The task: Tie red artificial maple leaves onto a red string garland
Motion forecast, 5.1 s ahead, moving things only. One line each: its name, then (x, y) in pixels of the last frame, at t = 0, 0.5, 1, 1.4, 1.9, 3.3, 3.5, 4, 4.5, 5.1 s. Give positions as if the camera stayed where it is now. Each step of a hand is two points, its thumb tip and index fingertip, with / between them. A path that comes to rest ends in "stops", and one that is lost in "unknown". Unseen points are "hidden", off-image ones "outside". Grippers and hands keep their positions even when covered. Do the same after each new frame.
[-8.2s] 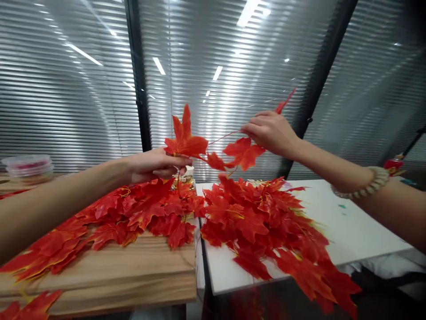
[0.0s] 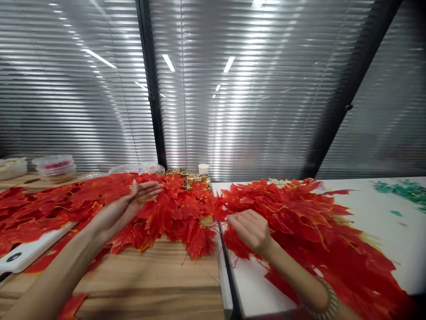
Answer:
red string garland with maple leaves: (273, 216) (277, 215) (266, 210) (269, 212) stops
red artificial maple leaf: hidden (181, 219) (191, 227) (198, 233) (203, 237) stops
left hand: (139, 184)/(153, 183) (190, 186)/(187, 194) unknown
right hand: (232, 220)/(227, 220) (218, 189)/(216, 191) (213, 202)/(214, 204) (212, 203)/(213, 205) (209, 208)/(209, 209) (206, 212)/(206, 214) stops

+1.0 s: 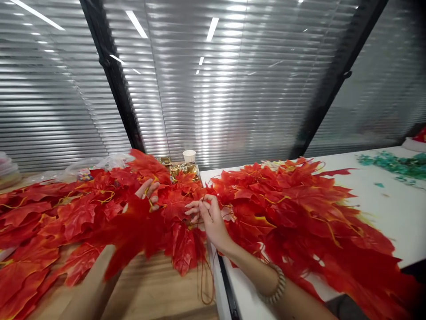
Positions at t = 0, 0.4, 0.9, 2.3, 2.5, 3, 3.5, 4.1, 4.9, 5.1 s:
red artificial maple leaf: (173, 239) (184, 244) (190, 247) stops
right hand: (201, 202)/(202, 202) (200, 202)/(201, 203) (195, 210)/(196, 210) (192, 214)/(193, 216) stops

